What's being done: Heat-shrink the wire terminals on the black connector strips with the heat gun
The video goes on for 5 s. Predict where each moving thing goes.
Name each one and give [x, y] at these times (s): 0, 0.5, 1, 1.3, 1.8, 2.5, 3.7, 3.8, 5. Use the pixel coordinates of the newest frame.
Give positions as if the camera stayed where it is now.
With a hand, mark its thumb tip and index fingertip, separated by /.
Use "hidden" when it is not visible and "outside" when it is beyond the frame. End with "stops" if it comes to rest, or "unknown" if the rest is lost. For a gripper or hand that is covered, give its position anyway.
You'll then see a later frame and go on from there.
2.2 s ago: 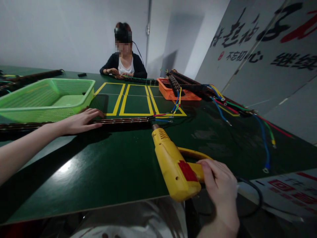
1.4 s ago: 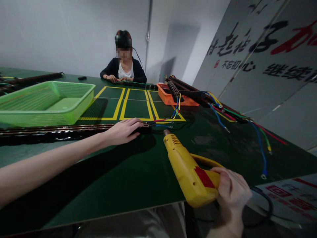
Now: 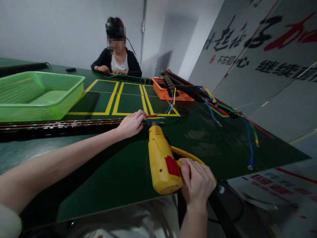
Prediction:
yellow heat gun: [164, 163] [181, 161] [155, 164] [157, 163] [177, 161] [173, 162] [186, 166] [186, 165] [179, 169]
long black connector strip with colored wires: [74, 125] [71, 127] [68, 126] [67, 126] [66, 127] [68, 129] [68, 124] [68, 124] [66, 123]
right hand: [185, 161]/[179, 162] [205, 163]/[194, 161] [179, 165]/[171, 163] [178, 164]/[171, 163] [200, 161]/[195, 162] [195, 163]/[190, 164] [211, 168]/[201, 167] [211, 168]/[202, 166] [203, 172]/[195, 168]

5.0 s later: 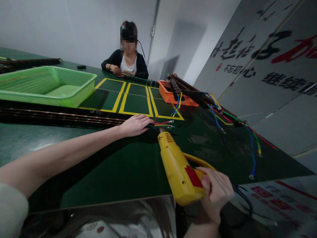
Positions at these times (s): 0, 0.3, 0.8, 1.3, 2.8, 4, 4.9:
yellow heat gun: [181, 171] [191, 167] [178, 166] [176, 168] [177, 168] [187, 165] [173, 168]
right hand: [205, 175]/[197, 171] [217, 173]/[206, 169] [202, 171]/[194, 169] [200, 172]/[192, 169] [203, 174]/[194, 170] [213, 172]/[203, 169] [188, 175]/[182, 155]

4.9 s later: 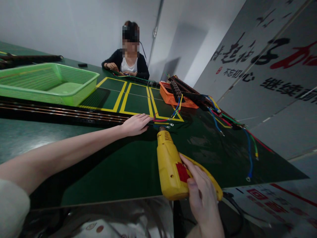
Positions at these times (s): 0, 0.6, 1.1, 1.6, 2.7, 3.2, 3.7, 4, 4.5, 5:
yellow heat gun: [173, 168] [163, 166] [160, 168] [174, 158] [160, 163] [170, 157] [160, 167] [163, 165] [168, 163] [157, 160]
left hand: [148, 126]/[153, 119] [147, 125]/[153, 119] [146, 125]/[152, 119] [148, 124]/[152, 118] [148, 124]/[152, 118] [148, 124]/[152, 118] [147, 124]/[152, 118] [147, 124]/[151, 118] [150, 125]/[152, 119] [151, 120]/[152, 118]
right hand: [188, 176]/[182, 155] [147, 194]/[172, 150] [145, 207]/[169, 152] [161, 181]/[182, 146] [145, 196]/[169, 148] [157, 181]/[178, 146] [145, 205]/[168, 152] [150, 201]/[171, 152] [155, 192]/[177, 150] [141, 197]/[164, 147]

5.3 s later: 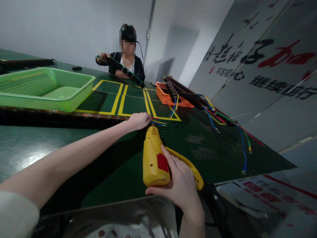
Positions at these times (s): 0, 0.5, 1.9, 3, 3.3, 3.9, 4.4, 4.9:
yellow heat gun: [158, 159] [157, 160] [164, 155] [154, 160] [157, 160] [165, 156] [170, 152] [152, 161]
long black connector strip with colored wires: [76, 117] [77, 117] [84, 118] [81, 118] stops
left hand: [152, 118]/[150, 121] [152, 120]/[152, 122] [154, 108]/[156, 124] [153, 109]/[155, 124] [154, 110]/[156, 124] [154, 111]/[154, 123] stops
right hand: [146, 194]/[164, 146] [151, 197]/[161, 141] [157, 183]/[170, 140] [144, 197]/[159, 145] [148, 195]/[161, 144] [157, 185]/[171, 143] [162, 177]/[176, 141] [140, 201]/[158, 146]

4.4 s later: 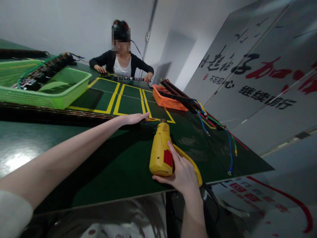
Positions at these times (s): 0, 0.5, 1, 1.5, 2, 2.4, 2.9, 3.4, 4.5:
yellow heat gun: [163, 153] [146, 161] [156, 156] [165, 152] [148, 158] [155, 154] [162, 150] [149, 155] [163, 148]
left hand: [150, 113]/[149, 123] [150, 114]/[150, 123] [150, 114]/[150, 118] [150, 114]/[149, 120] [150, 113]/[150, 121] [150, 115]/[149, 117] [150, 114]/[149, 118] [150, 114]/[149, 119] [149, 117]/[153, 117]
right hand: [154, 176]/[170, 142] [133, 199]/[153, 146] [146, 186]/[163, 144] [154, 174]/[172, 141] [136, 190]/[155, 145] [144, 182]/[161, 142] [152, 172]/[169, 140] [137, 186]/[157, 142] [153, 168]/[170, 138]

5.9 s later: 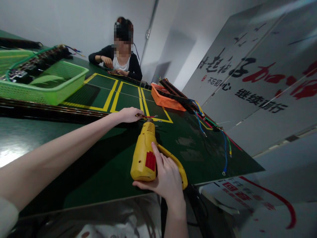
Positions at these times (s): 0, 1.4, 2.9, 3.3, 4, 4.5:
yellow heat gun: [147, 155] [153, 155] [157, 152] [147, 158] [152, 150] [148, 154]
left hand: [142, 118]/[144, 117] [136, 123]/[144, 122] [147, 119]/[142, 121] [144, 117]/[141, 120] [144, 113]/[141, 120] [143, 110]/[140, 120]
right hand: [132, 184]/[154, 142] [141, 183]/[161, 143] [145, 175]/[164, 140] [133, 190]/[154, 144] [139, 176]/[160, 139] [134, 184]/[155, 141]

